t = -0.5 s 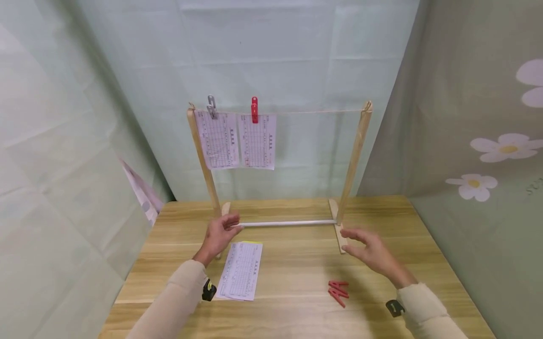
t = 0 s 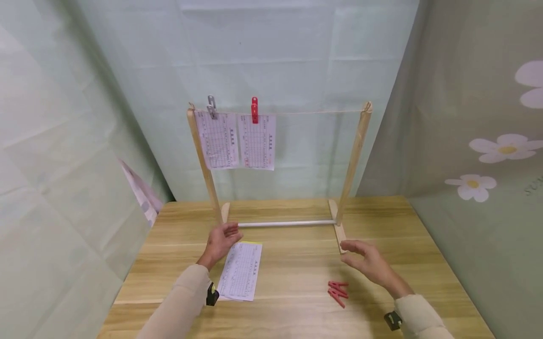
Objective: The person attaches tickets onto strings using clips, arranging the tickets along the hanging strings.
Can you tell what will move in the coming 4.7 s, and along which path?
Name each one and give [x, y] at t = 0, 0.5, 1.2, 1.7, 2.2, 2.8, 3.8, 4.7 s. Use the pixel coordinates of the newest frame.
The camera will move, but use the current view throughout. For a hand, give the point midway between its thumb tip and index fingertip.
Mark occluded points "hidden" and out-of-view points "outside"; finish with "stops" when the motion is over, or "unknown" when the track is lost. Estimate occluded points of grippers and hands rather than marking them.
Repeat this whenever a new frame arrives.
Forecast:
white paper ticket with yellow edge: [241, 271] [241, 271] [241, 271] [243, 271] [243, 271] [242, 272] [245, 266] [251, 256]
red plastic clip: [338, 285] [338, 285] [338, 285] [338, 285] [338, 285] [337, 284] [338, 277] [336, 259]
left hand: [230, 232] [228, 237] [229, 241] [231, 243] [232, 246] [233, 247] [233, 239] [236, 230]
right hand: [333, 253] [334, 264] [334, 276] [333, 282] [334, 286] [334, 286] [335, 276] [332, 255]

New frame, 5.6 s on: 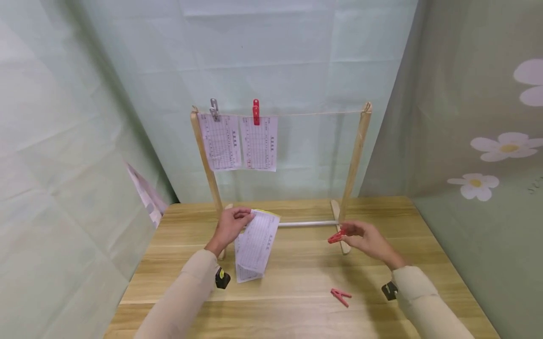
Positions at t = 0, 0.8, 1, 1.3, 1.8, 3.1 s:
white paper ticket with yellow edge: [257, 242] [263, 218] [264, 213] [265, 205] [268, 196] [280, 167]
red plastic clip: [337, 236] [336, 209] [340, 197] [340, 186] [337, 173] [333, 123]
left hand: [243, 214] [245, 192] [245, 188] [244, 181] [247, 170] [257, 142]
right hand: [332, 232] [332, 205] [335, 193] [335, 182] [332, 170] [326, 117]

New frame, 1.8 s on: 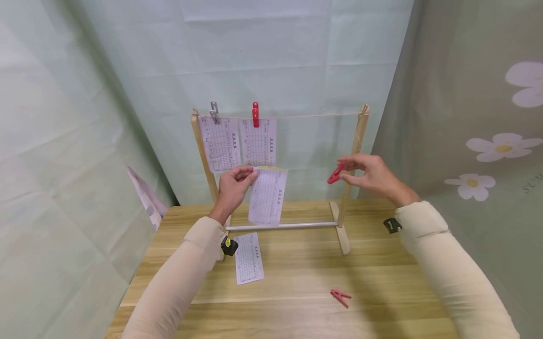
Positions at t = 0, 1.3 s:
white paper ticket with yellow edge: [267, 197] [280, 168]
red plastic clip: [336, 174] [331, 125]
left hand: [247, 172] [256, 144]
right hand: [331, 170] [324, 119]

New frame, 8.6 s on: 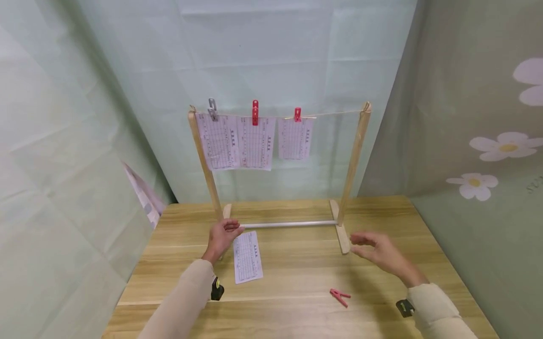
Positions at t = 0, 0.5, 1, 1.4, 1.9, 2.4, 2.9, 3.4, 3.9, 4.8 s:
white printed paper ticket: [248, 258] [248, 258] [248, 258] [248, 257] [251, 259] [252, 262] [253, 264] [256, 270] [256, 269] [257, 263]
red plastic clip: [339, 296] [339, 296] [339, 296] [339, 295] [339, 293] [337, 292] [336, 289] [339, 278] [341, 272] [343, 261]
left hand: [231, 227] [228, 240] [226, 245] [228, 248] [232, 253] [235, 255] [235, 256] [238, 255] [242, 262] [241, 252]
right hand: [342, 245] [339, 267] [339, 286] [337, 297] [334, 297] [332, 295] [331, 292] [336, 279] [338, 273] [340, 260]

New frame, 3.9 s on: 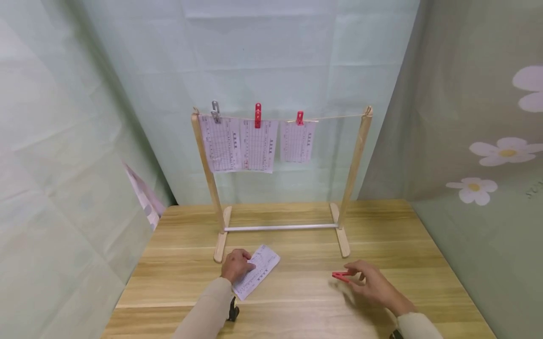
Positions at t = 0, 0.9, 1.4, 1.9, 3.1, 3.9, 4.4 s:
white printed paper ticket: [256, 272] [258, 266] [265, 254] [272, 234] [301, 192] [314, 167] [327, 155]
red plastic clip: [342, 276] [344, 264] [349, 238] [357, 210] [361, 151] [363, 123] [359, 109]
left hand: [242, 265] [242, 255] [246, 243] [250, 224] [278, 186] [290, 162] [302, 151]
right hand: [338, 277] [340, 264] [347, 234] [354, 207] [359, 147] [360, 118] [356, 103]

